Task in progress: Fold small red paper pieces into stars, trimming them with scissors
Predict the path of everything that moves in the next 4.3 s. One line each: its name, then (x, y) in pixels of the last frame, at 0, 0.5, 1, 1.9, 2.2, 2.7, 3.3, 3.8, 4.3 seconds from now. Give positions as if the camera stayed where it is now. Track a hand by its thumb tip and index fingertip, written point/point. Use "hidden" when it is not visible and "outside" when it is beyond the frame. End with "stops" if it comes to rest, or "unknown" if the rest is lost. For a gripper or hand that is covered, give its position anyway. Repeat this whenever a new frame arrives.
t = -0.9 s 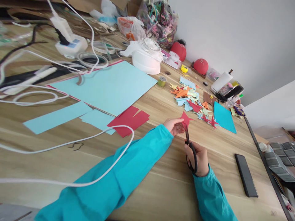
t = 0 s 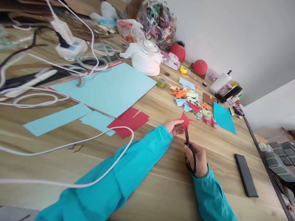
red paper star: (185, 120) (185, 120) (184, 120) (185, 123) (189, 131) (189, 132) (185, 139) (188, 138) (191, 138)
black scissors: (189, 149) (189, 149) (189, 150) (205, 139) (208, 144) stops
left hand: (185, 121)/(185, 123) (184, 122)/(186, 123) (183, 120)/(184, 121) (185, 125)/(185, 123) (190, 134)/(189, 129) (191, 143)/(188, 131) (186, 138)/(183, 137) (186, 141)/(186, 131) (187, 146)/(189, 140)
right hand: (185, 145)/(182, 145) (185, 145)/(182, 144) (183, 148)/(182, 144) (204, 144)/(204, 141) (195, 139)/(194, 134) (188, 137)/(185, 136) (188, 138)/(187, 136) (189, 142)/(195, 131) (190, 143)/(189, 135)

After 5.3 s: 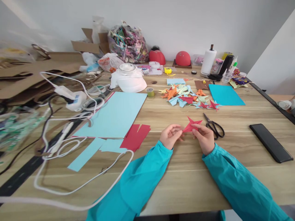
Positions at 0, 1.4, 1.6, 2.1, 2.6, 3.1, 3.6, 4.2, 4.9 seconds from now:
red paper star: (191, 126) (190, 127) (189, 127) (189, 128) (188, 128) (189, 129) (188, 129) stops
left hand: (183, 132)/(181, 128) (184, 135)/(190, 132) (185, 135)/(189, 131) (187, 137)/(189, 134) (186, 137)/(189, 135) (187, 135)/(187, 134) (187, 133)/(185, 133) (187, 132)/(185, 133) (187, 131)/(183, 132)
right hand: (192, 130)/(191, 125) (191, 131)/(189, 128) (190, 131)/(188, 128) (190, 133)/(188, 129) (190, 132)/(186, 129) (191, 131)/(188, 126) (188, 133)/(186, 126) stops

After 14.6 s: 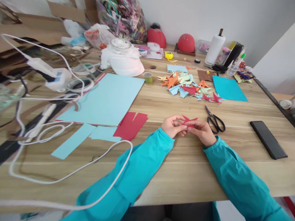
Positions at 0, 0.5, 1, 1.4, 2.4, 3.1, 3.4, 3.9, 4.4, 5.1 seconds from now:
left hand: (191, 127)/(186, 121) (191, 130)/(186, 122) (188, 126)/(185, 120) (184, 121)/(185, 117) (187, 127)/(188, 121) (188, 127)/(187, 128) (189, 128)/(189, 127) stops
right hand: (188, 130)/(185, 124) (188, 130)/(185, 125) (190, 127)/(187, 122) (192, 125)/(190, 120) (192, 123)/(192, 120) (191, 124)/(189, 120) (190, 125)/(190, 122) stops

